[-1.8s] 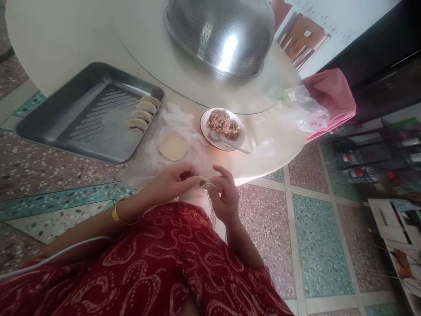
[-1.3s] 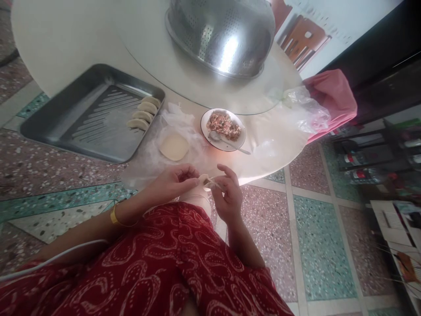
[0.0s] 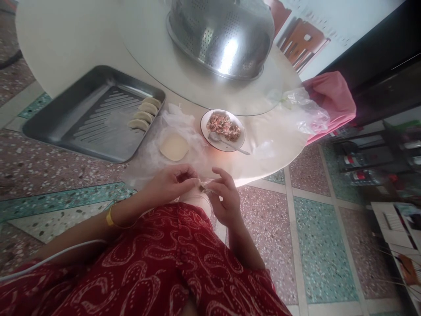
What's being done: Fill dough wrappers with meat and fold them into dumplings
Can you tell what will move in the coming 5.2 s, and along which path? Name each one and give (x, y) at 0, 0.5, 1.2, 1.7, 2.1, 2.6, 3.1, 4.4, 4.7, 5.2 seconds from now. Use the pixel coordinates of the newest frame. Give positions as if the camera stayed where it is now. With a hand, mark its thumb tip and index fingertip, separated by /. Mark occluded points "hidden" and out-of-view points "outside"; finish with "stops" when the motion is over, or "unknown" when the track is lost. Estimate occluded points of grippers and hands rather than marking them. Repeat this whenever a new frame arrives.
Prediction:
pale crescent dumpling: (203, 185) (205, 183) (200, 188) (203, 188) (207, 185) (207, 184) (205, 180) (208, 175) stops
left hand: (196, 181)/(195, 184) (200, 184)/(198, 187) (197, 183)/(194, 187) (203, 185)/(198, 190) (203, 183)/(205, 189) (202, 189)/(199, 182) (203, 181)/(198, 177) (206, 169)/(209, 169) (208, 174)/(211, 173) (209, 176)/(210, 174)
right hand: (209, 192)/(204, 189) (211, 187)/(204, 180) (204, 193)/(200, 190) (206, 191)/(204, 187) (208, 189)/(206, 184) (211, 185)/(206, 181) (209, 181)/(203, 179) (221, 183)/(218, 175) (221, 181)/(217, 180) (222, 181)/(219, 175)

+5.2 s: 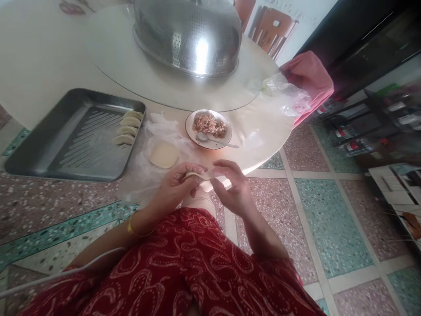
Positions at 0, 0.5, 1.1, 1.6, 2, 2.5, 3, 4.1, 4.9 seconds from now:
pale crescent dumpling: (199, 176) (197, 176) (198, 175) (198, 174) (201, 176) (202, 174) (207, 176) stops
left hand: (200, 177)/(201, 174) (198, 177)/(198, 175) (197, 176)/(196, 173) (198, 174)/(196, 170) (200, 176)/(199, 174) (203, 174)/(202, 172) (210, 176)/(209, 175) (210, 177)/(209, 175) (212, 183)/(209, 178)
right hand: (214, 179)/(210, 174) (210, 180)/(206, 177) (209, 181)/(209, 179) (207, 182)/(204, 183) (214, 179)/(210, 175) (216, 174)/(214, 172) (218, 175)/(216, 175) (223, 180)/(221, 176) (216, 176)/(213, 177)

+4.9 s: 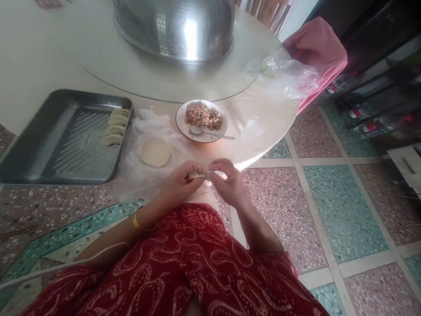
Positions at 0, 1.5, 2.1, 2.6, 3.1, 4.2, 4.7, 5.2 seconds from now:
pale crescent dumpling: (201, 176) (201, 173) (218, 190) (219, 194) hidden (219, 197) (216, 194) (214, 192)
left hand: (205, 180)/(201, 175) (203, 171)/(200, 172) (217, 191)/(219, 189) (220, 196)/(221, 194) unknown
right hand: (209, 172)/(206, 173) (209, 176)/(208, 172) (232, 161)/(204, 154) (238, 162)/(201, 161) (235, 165)/(201, 159) (230, 167)/(209, 161) (230, 169)/(207, 160) (229, 168)/(210, 157)

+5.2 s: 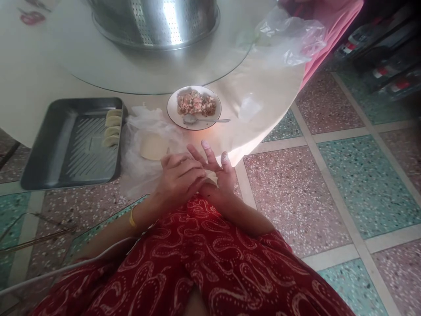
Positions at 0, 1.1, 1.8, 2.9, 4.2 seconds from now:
right hand: (224, 151)/(203, 142) (225, 152)/(206, 140) (227, 151)/(207, 140) stops

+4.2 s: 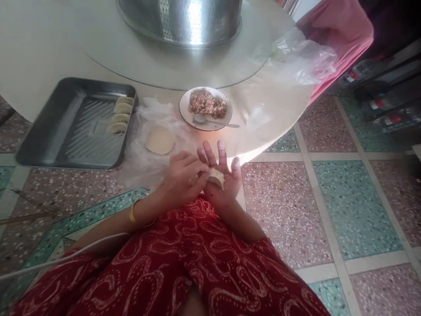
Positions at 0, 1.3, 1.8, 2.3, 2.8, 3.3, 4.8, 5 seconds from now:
pale crescent dumpling: (216, 178) (213, 177) (209, 180) (205, 184) (202, 180) (150, 164) (113, 138) (117, 139)
left hand: (207, 173)/(206, 176) (209, 178)/(211, 169) (206, 180)/(209, 174) (203, 183)/(213, 180) (201, 184)/(210, 173) (139, 169)/(157, 160) (110, 144)/(109, 137) (113, 146)/(112, 138)
right hand: (236, 156)/(219, 142) (233, 154)/(215, 140) (226, 154)/(206, 141) (216, 154)/(195, 144) (212, 157)/(193, 145) (169, 139)/(142, 130) (202, 127)/(184, 118) (203, 127)/(186, 118)

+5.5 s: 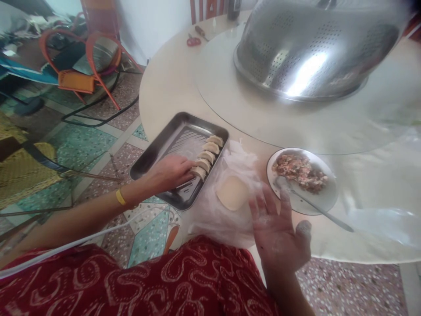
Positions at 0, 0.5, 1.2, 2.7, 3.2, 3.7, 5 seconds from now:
left hand: (193, 175)/(193, 167) (212, 217)/(217, 220) (229, 205)/(229, 200) (231, 205)/(228, 200) (216, 222)/(215, 218) (216, 222)/(216, 222) (216, 215)/(222, 210)
right hand: (309, 218)/(283, 192) (240, 227)/(239, 216) (240, 221)/(238, 214) (240, 221)/(238, 217) (229, 203)/(230, 200) (229, 196)/(233, 191) (233, 198)/(232, 193)

